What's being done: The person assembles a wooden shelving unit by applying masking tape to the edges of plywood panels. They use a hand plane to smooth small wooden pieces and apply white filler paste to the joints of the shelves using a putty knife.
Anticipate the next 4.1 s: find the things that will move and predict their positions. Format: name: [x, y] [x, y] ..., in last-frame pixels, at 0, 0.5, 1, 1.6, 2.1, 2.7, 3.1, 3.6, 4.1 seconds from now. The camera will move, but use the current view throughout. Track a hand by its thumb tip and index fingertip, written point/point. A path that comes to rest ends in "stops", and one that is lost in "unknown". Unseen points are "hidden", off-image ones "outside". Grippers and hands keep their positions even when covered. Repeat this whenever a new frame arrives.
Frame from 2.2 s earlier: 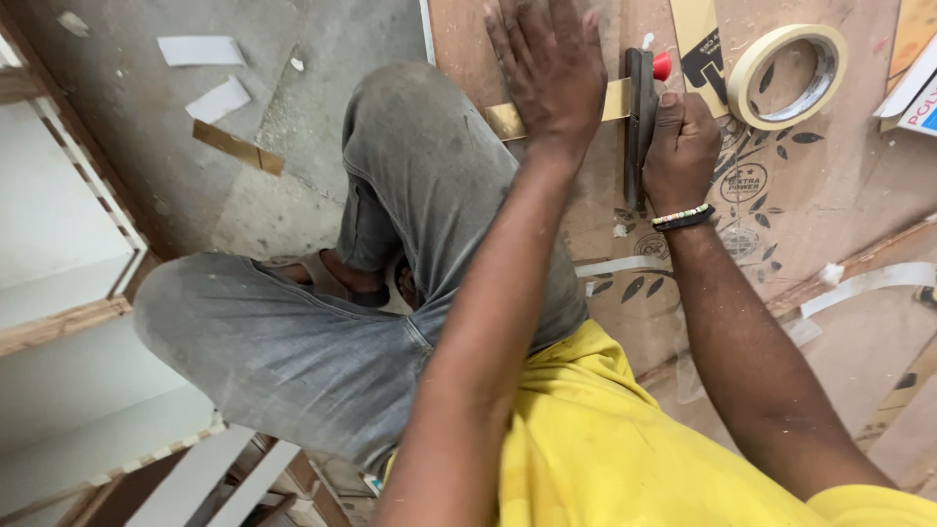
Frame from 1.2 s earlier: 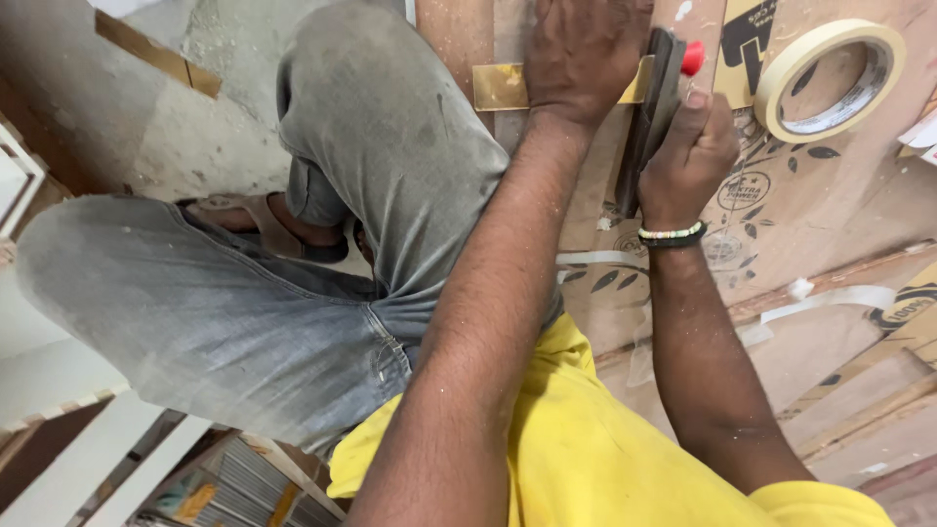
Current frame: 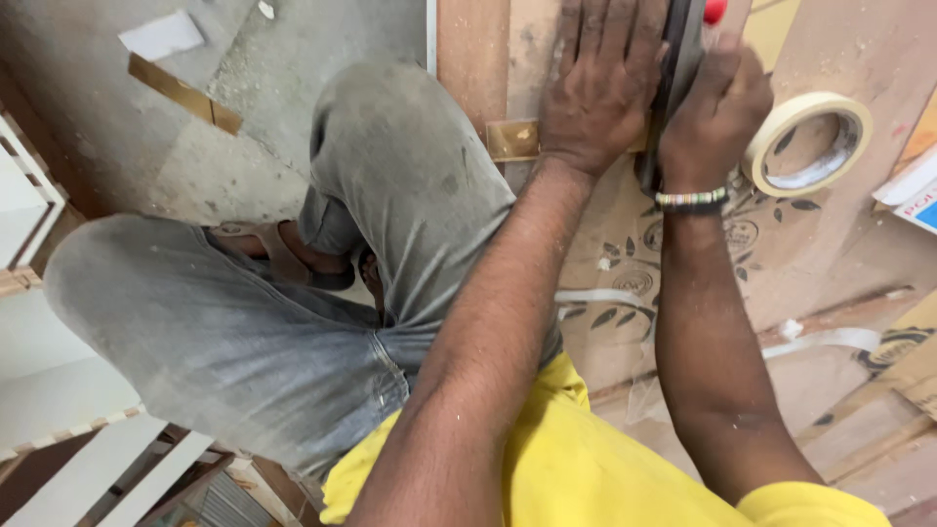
dark hand plane with red knob: [675, 81] [663, 149] [659, 144] [656, 145] [657, 151] [661, 150] [667, 131] [677, 77] [677, 89]
plain gold laminate strip: [565, 138] [572, 116] [572, 108] [568, 114] [564, 114] [572, 115] [568, 109] [577, 108] [579, 104]
left hand: [663, 46]/outside [669, 28]/outside [627, 118]/[640, 75] [620, 109]/[616, 82] [621, 117]/[602, 103] [641, 139]/[600, 102] [632, 126]/[608, 98] [634, 119]/[614, 92] [636, 109]/[619, 81]
right hand: [728, 54]/[709, 92] [712, 126]/[693, 157] [710, 106]/[690, 145] [698, 117]/[680, 142] [706, 121]/[682, 146] [707, 119]/[686, 145] [717, 106]/[703, 131] [737, 30]/[724, 72] [730, 58]/[711, 89]

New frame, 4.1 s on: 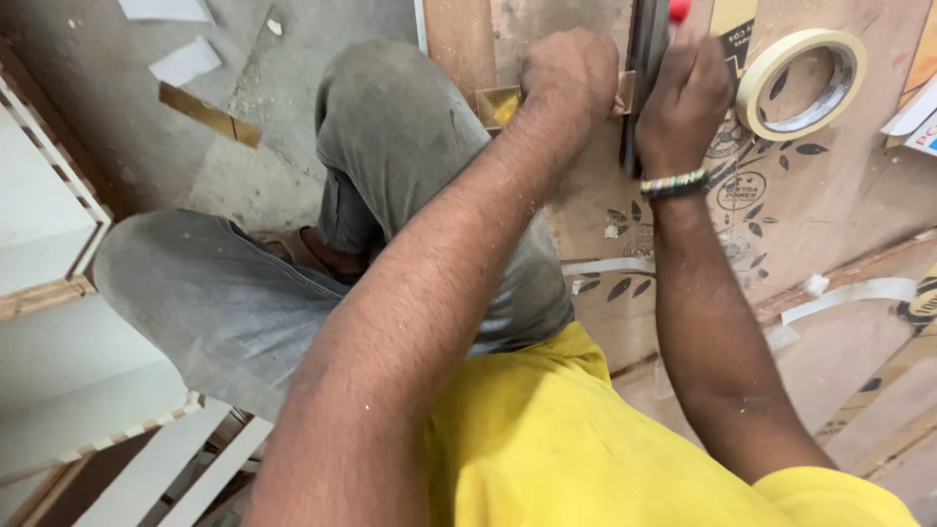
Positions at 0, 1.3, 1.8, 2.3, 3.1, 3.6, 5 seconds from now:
dark hand plane with red knob: [644, 76] [643, 79] [644, 86] [677, 131] [585, 205] stops
plain gold laminate strip: [556, 100] [549, 82] [558, 103] [558, 93] [552, 141] [241, 331] [215, 318]
left hand: [607, 98]/[590, 75] [600, 91]/[592, 76] [612, 104]/[594, 82] [612, 94]/[592, 82] [536, 163]/[510, 113] [237, 348]/[208, 350] [215, 310]/[185, 323]
right hand: [686, 43]/[676, 72] [682, 46]/[674, 68] [689, 47]/[682, 73] [717, 91]/[709, 113] [573, 189]/[602, 149] [277, 300]/[273, 293] [241, 296]/[231, 284]

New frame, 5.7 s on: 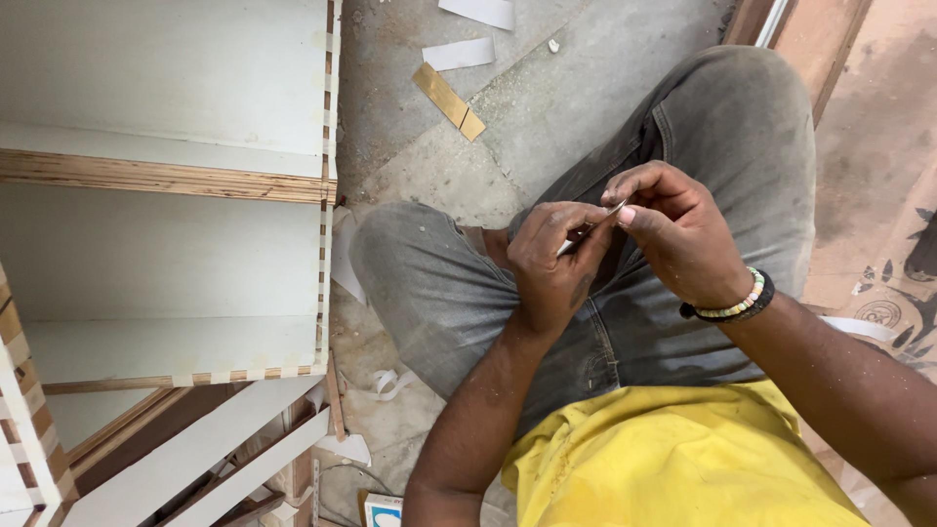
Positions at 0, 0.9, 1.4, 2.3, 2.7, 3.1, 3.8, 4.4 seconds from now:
plain gold laminate strip: [594, 225] [598, 216] [600, 207] [610, 212] [608, 235] [599, 236] [606, 236] [612, 246]
left hand: [612, 214]/[595, 211] [619, 212]/[605, 204] [613, 209]/[601, 201] [611, 207]/[598, 202] [599, 206]/[587, 201] [582, 201]/[568, 196] [584, 190]/[571, 188] [597, 194]/[583, 189]
right hand: [626, 212]/[624, 196] [629, 195]/[624, 190] [623, 197]/[616, 196] [612, 197]/[607, 197] [716, 115]/[737, 77] outside outside outside

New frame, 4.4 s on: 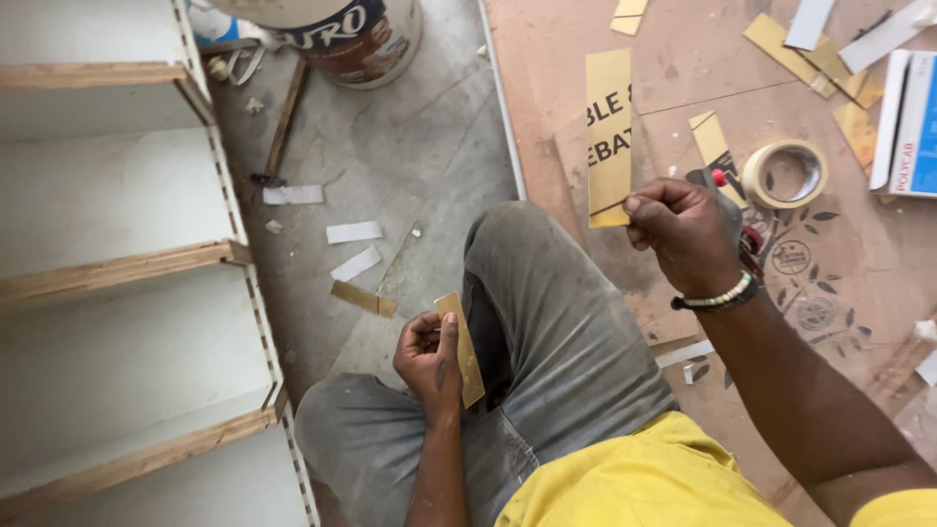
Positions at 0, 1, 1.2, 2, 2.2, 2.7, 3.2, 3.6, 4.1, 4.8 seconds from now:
plain gold laminate strip: [461, 350] [446, 344] [449, 336] [470, 332] [462, 336] [633, 188] [645, 155] [645, 155] [645, 155] hidden
gold laminate strip with black lettering and white back: [609, 138] [606, 115] [693, 62] [716, 57] [716, 56] [715, 89] [648, 246] [517, 444] outside hidden
left hand: [449, 315]/[441, 316] [431, 309]/[426, 315] [434, 304]/[430, 308] [455, 304]/[455, 301] [439, 297]/[451, 297] [605, 166]/[592, 165] [570, 279]/[607, 278] [477, 401]/[522, 371] [339, 451]/[338, 423] unknown
right hand: [635, 201]/[635, 206] [624, 166]/[626, 175] [661, 108]/[659, 114] [523, 215]/[516, 207] [654, 83]/[657, 57] [695, 100]/[711, 91] [634, 219]/[627, 204] [519, 325]/[509, 298] [378, 363]/[365, 331] unknown

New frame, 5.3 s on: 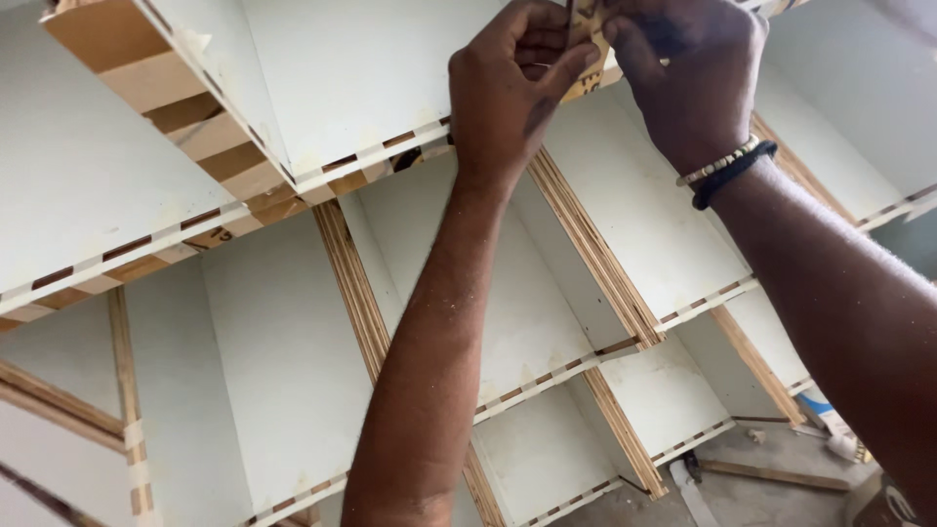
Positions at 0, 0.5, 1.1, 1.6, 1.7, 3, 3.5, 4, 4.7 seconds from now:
gold laminate strip with black lettering and white back: [586, 37] [574, 23] [594, 12] outside outside [571, 27] [586, 16] outside outside
left hand: [594, 49]/[567, 26] [562, 60]/[537, 56] [579, 59]/[548, 65] outside outside unknown
right hand: [629, 22]/[622, 12] [590, 21]/[596, 12] [606, 9]/[609, 6] outside outside [557, 90]/[579, 53] [534, 98]/[577, 68] [530, 91]/[573, 69] [565, 40]/[585, 40]

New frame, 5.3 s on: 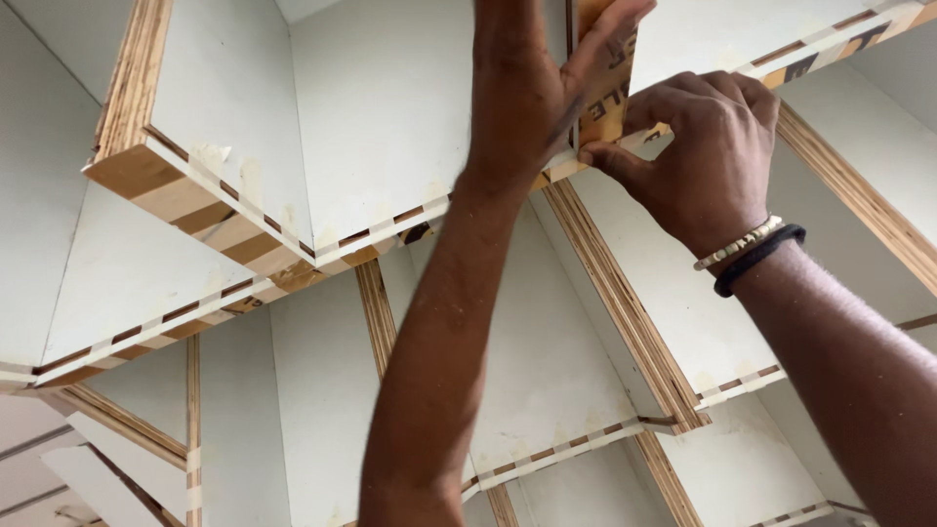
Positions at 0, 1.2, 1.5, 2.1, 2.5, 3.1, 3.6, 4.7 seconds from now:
gold laminate strip with black lettering and white back: [605, 66] outside outside outside outside outside outside outside
right hand: [591, 156]/[634, 130] outside outside outside outside outside outside outside

